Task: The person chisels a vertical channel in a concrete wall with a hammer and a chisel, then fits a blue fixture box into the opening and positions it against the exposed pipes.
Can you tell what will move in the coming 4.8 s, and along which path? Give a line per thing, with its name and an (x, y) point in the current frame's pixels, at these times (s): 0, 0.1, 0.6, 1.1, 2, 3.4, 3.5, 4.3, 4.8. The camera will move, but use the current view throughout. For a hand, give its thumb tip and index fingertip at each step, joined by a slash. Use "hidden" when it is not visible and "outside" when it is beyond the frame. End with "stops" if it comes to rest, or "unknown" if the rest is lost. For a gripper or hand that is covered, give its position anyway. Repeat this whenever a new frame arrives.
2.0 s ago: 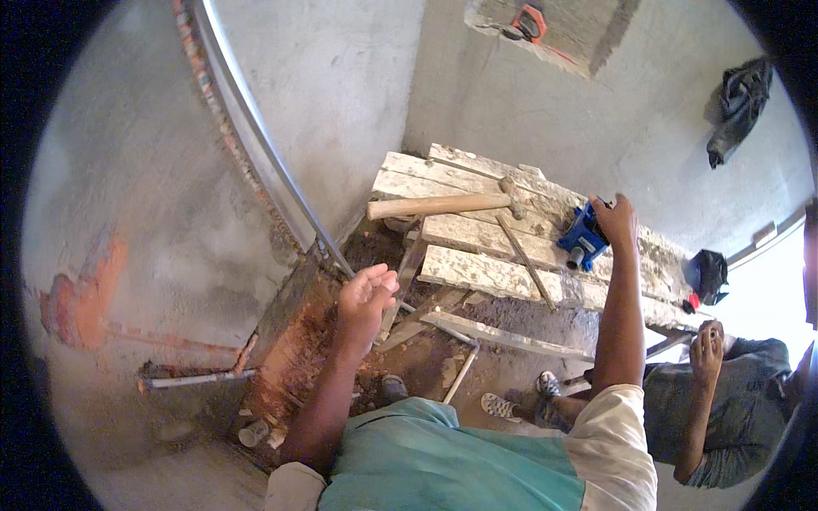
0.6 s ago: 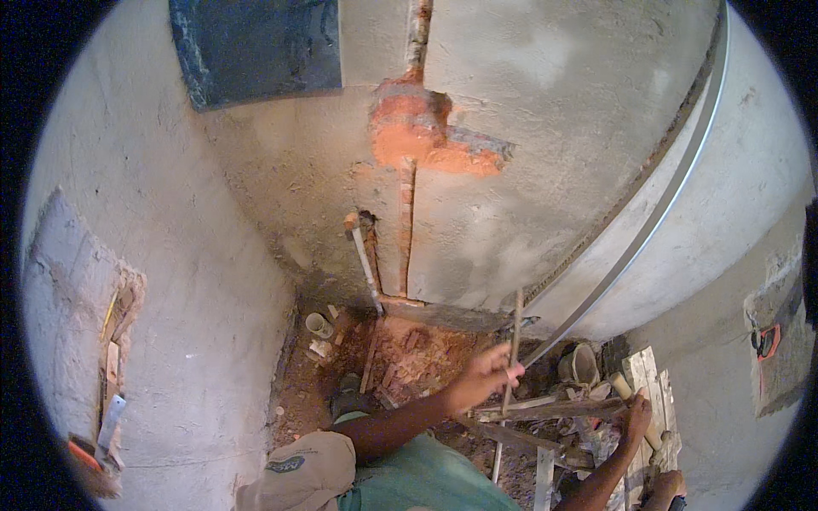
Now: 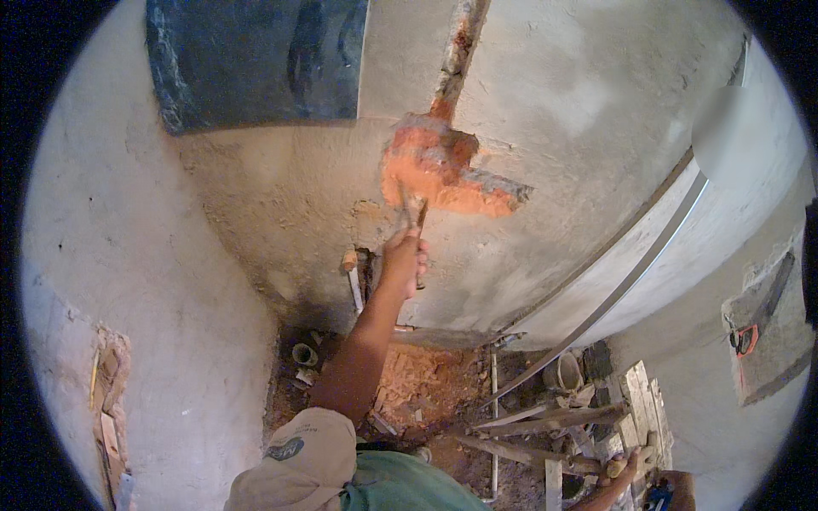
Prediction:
wooden-handled hammer: (634, 461) (626, 457) (611, 404) (544, 422) (614, 446) (656, 499) (654, 492) (594, 375) (484, 305)
metal chisel: (421, 240) (449, 237) (425, 263) (409, 233) (423, 251) hidden hidden (432, 214) (426, 208)
left hand: (416, 232)/(421, 234) (452, 235)/(457, 239) (398, 230)/(411, 224) (393, 213)/(402, 217) (404, 223)/(413, 227) (422, 270)/(418, 247) (426, 274)/(426, 256) (437, 212)/(442, 212) (429, 210)/(439, 211)
right hand: (636, 452)/(626, 453) (626, 456)/(616, 456) (563, 408)/(568, 406) (498, 422)/(512, 429) (583, 435)/(594, 447) (644, 490)/(644, 497) (635, 484)/(634, 490) (579, 404)/(556, 373) (469, 336)/(469, 341)

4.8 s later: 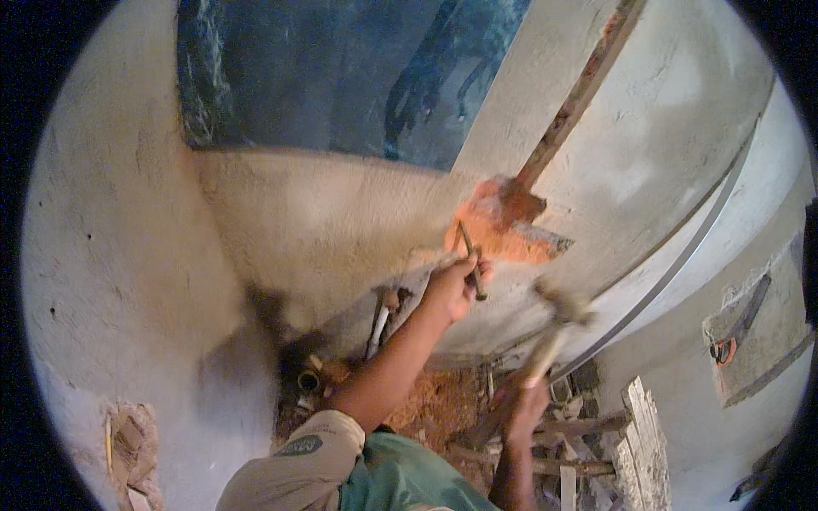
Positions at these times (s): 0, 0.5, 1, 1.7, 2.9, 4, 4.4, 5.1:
wooden-handled hammer: (543, 354) (625, 379) (690, 427) (634, 407) (598, 342) (669, 380) (643, 387) (711, 322)
metal chisel: (470, 259) (499, 283) (490, 270) (498, 267) (498, 258) (500, 272) (495, 282) (507, 245)
left hand: (471, 260)/(479, 260) (502, 281)/(508, 285) (493, 264)/(498, 265) (500, 259)/(507, 260) (502, 245)/(507, 243) (504, 263)/(511, 266) (500, 277)/(504, 279) (514, 236)/(517, 234)
right hand: (530, 380)/(517, 379) (608, 403)/(589, 382) (680, 458)/(675, 393) (598, 396)/(585, 381) (577, 367)/(574, 372) (644, 403)/(631, 372) (622, 409)/(607, 379) (720, 333)/(695, 313)

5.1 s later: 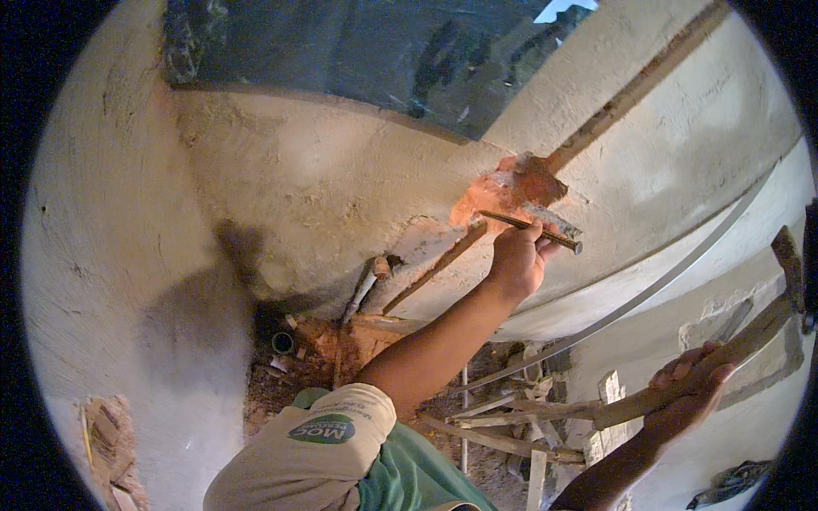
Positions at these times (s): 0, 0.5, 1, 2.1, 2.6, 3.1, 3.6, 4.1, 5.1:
wooden-handled hammer: (722, 358) (608, 261) (608, 265) (699, 342) (622, 342) (628, 336) (650, 341) (660, 332) (592, 438)
metal chisel: (530, 230) (526, 195) (527, 196) (519, 246) (520, 235) (518, 230) (522, 230) (522, 225) (500, 272)
left hand: (539, 222)/(543, 220) (532, 176)/(537, 173) (534, 174)/(536, 172) (529, 238)/(537, 246) (528, 225)/(537, 231) (530, 218)/(538, 223) (534, 219)/(542, 222) (527, 210)/(531, 209) (512, 272)/(512, 277)
right hand: (729, 371)/(709, 344) (629, 269)/(613, 286) (628, 267)/(612, 290) (696, 368)/(673, 345) (610, 372)/(592, 370) (604, 361)/(604, 369) (647, 368)/(626, 364) (628, 359)/(613, 360) (582, 444)/(564, 415)

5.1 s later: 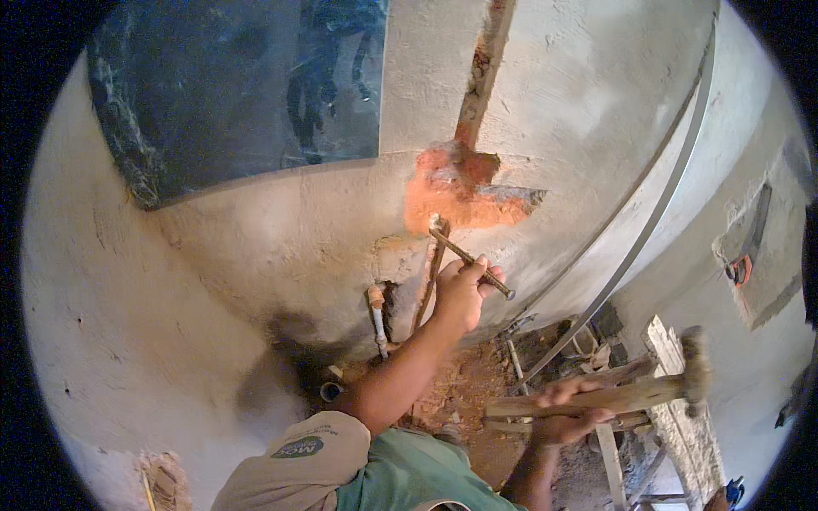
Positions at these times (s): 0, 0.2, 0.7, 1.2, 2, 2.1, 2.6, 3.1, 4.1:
wooden-handled hammer: (620, 399) (519, 362) (503, 356) (571, 386) (638, 419) (516, 337) (521, 332) (517, 340) (599, 340)
metal chisel: (472, 262) (476, 260) (465, 254) (467, 268) (473, 245) (475, 245) (471, 243) (471, 249) (476, 241)
left hand: (482, 258)/(486, 262) (480, 250)/(483, 255) (477, 251)/(480, 253) (473, 264)/(482, 268) (474, 236)/(484, 235) (475, 234)/(485, 233) (474, 232)/(483, 230) (478, 242)/(488, 241) (484, 231)/(494, 232)
right hand: (609, 409)/(583, 383) (515, 383)/(501, 384) (498, 377)/(500, 366) (547, 413)/(541, 388) (593, 394)/(573, 361) (520, 364)/(515, 358) (526, 342)/(519, 356) (518, 351)/(516, 356) (578, 357)/(574, 350)

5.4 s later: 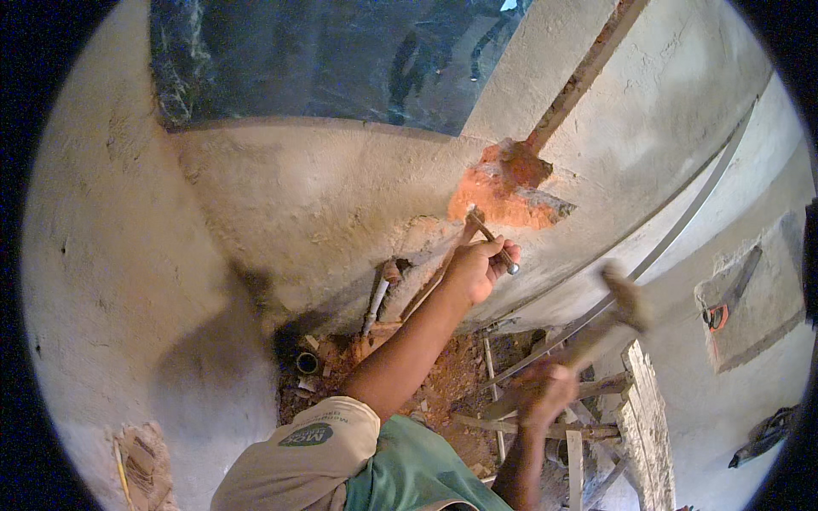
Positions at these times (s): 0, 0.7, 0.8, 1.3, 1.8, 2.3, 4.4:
wooden-handled hammer: (578, 354) (552, 383) (563, 393) (520, 360) (528, 358) (610, 434) (577, 360)
metal chisel: (493, 241) (498, 273) (499, 267) (487, 257) (485, 254) (486, 254) (508, 238)
left hand: (499, 238)/(497, 231) (514, 278)/(516, 281) (511, 269)/(512, 274) (496, 259)/(497, 260) (493, 253)/(495, 257) (497, 262)/(497, 269) (514, 235)/(520, 238)
right hand: (561, 372)/(548, 366) (538, 398)/(525, 395) (553, 405)/(537, 399) (513, 375)/(502, 374) (519, 375)/(509, 373) (575, 444)/(576, 408) (531, 366)/(532, 361)

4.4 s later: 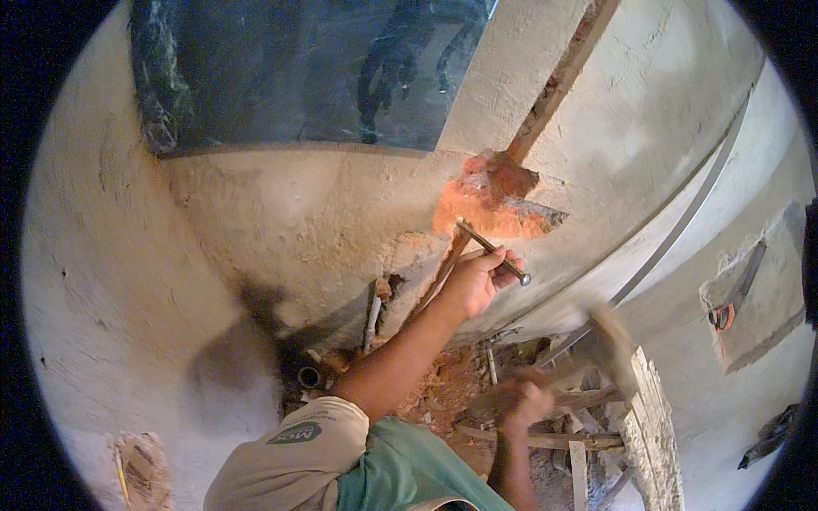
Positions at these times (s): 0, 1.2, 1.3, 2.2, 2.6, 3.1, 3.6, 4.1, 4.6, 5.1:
wooden-handled hammer: (569, 374) (644, 349) (546, 325) (553, 313) (586, 350) (547, 315) (538, 338) (628, 395) (608, 367) (544, 371)
metal chisel: (493, 252) (494, 239) (497, 242) (496, 236) (484, 261) (495, 242) (494, 258) (486, 263) (487, 248) (490, 268)
left hand: (500, 248)/(506, 251) (501, 233)/(508, 234) (506, 235)/(512, 236) (502, 225)/(509, 226) (498, 259)/(503, 261) (496, 228)/(498, 226) (502, 252)/(507, 251) (497, 266)/(499, 266) (496, 243)/(503, 244) (501, 271)/(507, 276)
right hand: (520, 381)/(522, 376) (606, 354)/(590, 343) (541, 342)/(542, 349) (562, 328)/(551, 339) (581, 365)/(563, 374) (544, 327)/(537, 342) (528, 346)/(521, 357) (603, 418)/(585, 398) (582, 378)/(573, 374) (525, 390)/(520, 386)

